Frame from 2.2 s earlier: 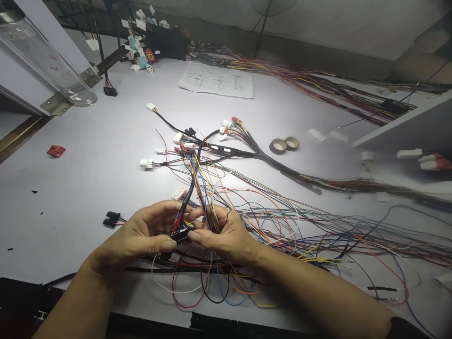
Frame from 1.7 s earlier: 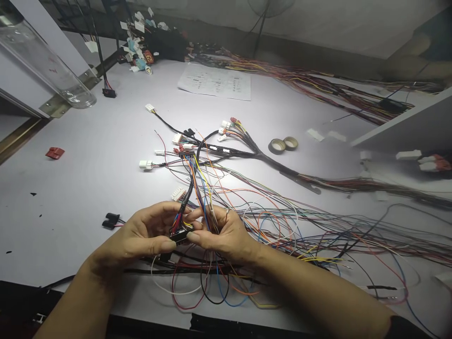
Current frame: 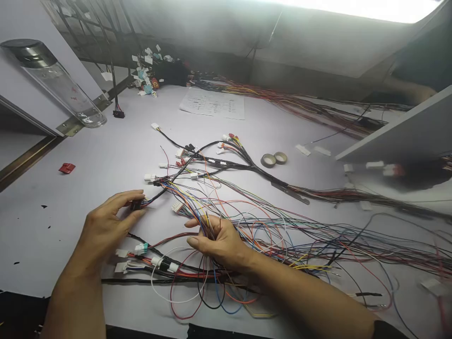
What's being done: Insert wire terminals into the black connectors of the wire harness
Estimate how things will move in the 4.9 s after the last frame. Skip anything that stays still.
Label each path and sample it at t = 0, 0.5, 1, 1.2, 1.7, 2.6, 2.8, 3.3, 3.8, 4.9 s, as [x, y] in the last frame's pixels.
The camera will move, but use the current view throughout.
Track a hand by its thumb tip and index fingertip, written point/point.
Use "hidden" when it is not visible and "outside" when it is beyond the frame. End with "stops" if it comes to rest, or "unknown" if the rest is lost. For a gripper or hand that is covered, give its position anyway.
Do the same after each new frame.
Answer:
black connector on taped harness branch: [138, 203] [126, 199] [132, 200] [134, 200] [138, 201] stops
black connector with loose colored wires: [162, 181] [154, 178] [138, 206] [136, 221] [170, 211] [168, 228] [169, 228] [153, 241] [155, 249] [95, 259]
white and red terminal wires: [185, 290] [184, 305] [180, 332] outside [219, 304] [226, 295] [220, 295] [198, 303] [197, 289] [158, 285]
left hand: [147, 207]/[146, 195] [140, 205]/[137, 193] [125, 203]/[133, 190] [135, 214]/[139, 206] [165, 219]/[171, 207] [163, 241]/[172, 222] [163, 239]/[171, 225] [151, 255]/[156, 242] [153, 266]/[156, 249] [95, 277]/[84, 260]
right hand: [188, 244]/[186, 229] [184, 224]/[177, 236] [180, 271]/[173, 272] [179, 316]/[175, 318] [207, 266]/[200, 281] [205, 255]/[198, 262] [199, 257]/[191, 271] [187, 283]/[188, 308] [186, 266]/[179, 287] [146, 294]/[131, 283]

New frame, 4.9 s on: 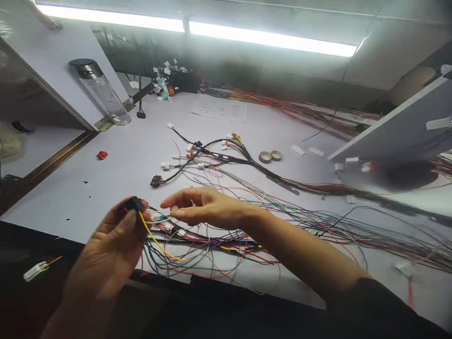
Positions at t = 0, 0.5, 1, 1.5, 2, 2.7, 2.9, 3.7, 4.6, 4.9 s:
black connector with loose colored wires: [134, 204] [166, 201] [172, 185] [162, 182] [162, 188] [156, 200] stops
white and red terminal wires: [177, 215] [187, 181] [183, 194] [180, 198] [200, 200] [208, 201] stops
left hand: [134, 215]/[130, 201] [170, 208]/[165, 196] [175, 188]/[172, 176] [164, 187]/[157, 177] [165, 194]/[163, 187] [158, 188]/[155, 172] [164, 185]/[166, 174] [159, 182]/[169, 177] [159, 178]/[162, 172] [148, 174]/[156, 172]
right hand: [170, 215]/[161, 212] [181, 158]/[172, 176] [148, 144]/[156, 182] [175, 195]/[178, 200] [188, 196]/[194, 209] [197, 193]/[197, 202] [199, 193]/[199, 203] [200, 192]/[200, 201] [201, 189]/[197, 198] [201, 190]/[200, 201]

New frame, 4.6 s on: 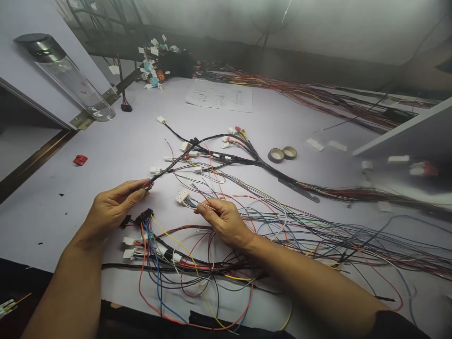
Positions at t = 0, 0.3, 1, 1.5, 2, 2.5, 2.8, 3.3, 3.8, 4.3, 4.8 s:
black connector on taped harness branch: [147, 186] [138, 190] [134, 200] [137, 197] [140, 188] [140, 188] [140, 188] [140, 188] [140, 188] [144, 184] [161, 197]
black connector with loose colored wires: [145, 217] [145, 217] [145, 217] [145, 217] [145, 217] [146, 219] [139, 222] [142, 227] [141, 216] stops
white and red terminal wires: [209, 215] [209, 216] [207, 213] [208, 214] [214, 210] [287, 265] [315, 279] [293, 268] [286, 261] [284, 263] [280, 261]
left hand: [145, 192]/[149, 182] [130, 189]/[142, 184] [129, 191]/[141, 197] [131, 188]/[143, 192] [140, 196]/[141, 179] [140, 225]/[158, 210] [133, 233]/[157, 215] [144, 235]/[157, 219] [141, 220]/[149, 206] [146, 189]/[148, 184] [157, 194]/[163, 191]
right hand: [197, 207]/[194, 215] [198, 208]/[197, 219] [198, 208]/[202, 221] [198, 208]/[199, 220] [204, 197]/[200, 208] [300, 235]/[274, 241] [329, 253]/[303, 254] [299, 242]/[283, 246] [293, 234]/[282, 245] [288, 235]/[281, 248] [284, 234]/[280, 247]

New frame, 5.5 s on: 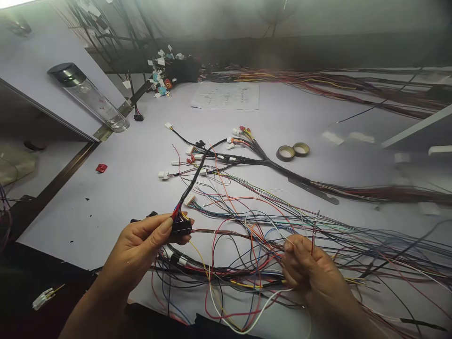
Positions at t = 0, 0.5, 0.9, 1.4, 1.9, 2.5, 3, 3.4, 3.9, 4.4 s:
black connector on taped harness branch: [181, 227] [183, 231] [179, 230] [177, 231] [148, 199] [147, 203] stops
white and red terminal wires: [286, 268] [286, 270] [286, 268] [286, 267] [288, 267] [293, 269] [293, 276] [278, 278] [249, 266] [273, 258]
left hand: [173, 222]/[184, 219] [176, 224]/[186, 226] [173, 226]/[182, 226] [171, 226]/[180, 226] [145, 198]/[147, 194] [219, 183]/[219, 183] [216, 216]/[225, 213] [213, 242]/[232, 241] [200, 232]/[207, 228] [169, 214]/[172, 208]
right hand: [293, 240]/[287, 253] [292, 240]/[287, 254] [294, 240]/[286, 254] [291, 240]/[287, 255] [292, 239]/[288, 256] [297, 240]/[288, 252] [298, 246]/[289, 258] [281, 247]/[272, 253] [230, 225]/[225, 230] [254, 219]/[258, 231]

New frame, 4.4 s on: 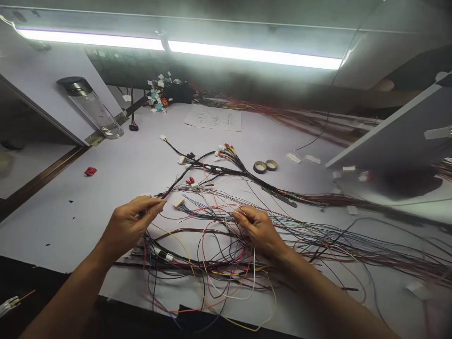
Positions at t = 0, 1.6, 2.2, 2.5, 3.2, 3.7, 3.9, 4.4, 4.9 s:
white and red terminal wires: [247, 245] [244, 296] [272, 283] [288, 294] [287, 277] [278, 292] [274, 293] [288, 300] [308, 277]
left hand: [164, 210]/[167, 206] [158, 332]/[177, 295] [208, 206]/[213, 197] [202, 205]/[207, 188] [191, 196]/[192, 186] [186, 195]/[192, 194] [187, 205]/[188, 203] [197, 198]/[197, 197] [188, 214]/[183, 216]
right hand: [234, 214]/[237, 225] [233, 285]/[228, 288] [278, 257]/[261, 264] [301, 277]/[282, 284] [308, 242]/[293, 245] [287, 258]/[272, 266] [285, 259]/[268, 267] [306, 265]/[284, 267] [326, 252]/[305, 249]

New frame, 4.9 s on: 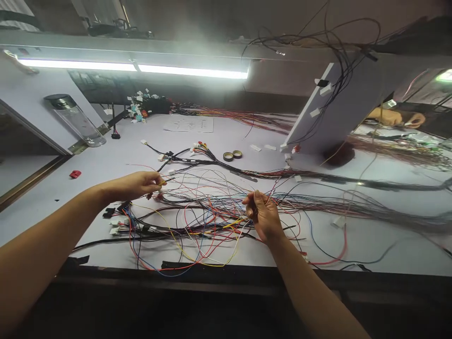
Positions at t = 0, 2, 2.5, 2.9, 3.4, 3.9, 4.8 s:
white and red terminal wires: [250, 213] [270, 205] [311, 196] [288, 182] [190, 189] [199, 266] [217, 258]
thin dark terminal wire: hidden [187, 210] [205, 205] [206, 205] [177, 217] [148, 230] [187, 208]
left hand: [165, 188]/[161, 193] [153, 225]/[160, 216] [180, 212]/[184, 211] [182, 201]/[187, 204] unknown
right hand: [256, 191]/[250, 198] [286, 178]/[274, 184] [381, 166]/[346, 178] [343, 91]/[336, 116] [166, 162]/[159, 186] [190, 236]/[175, 233] [220, 232]/[209, 224]

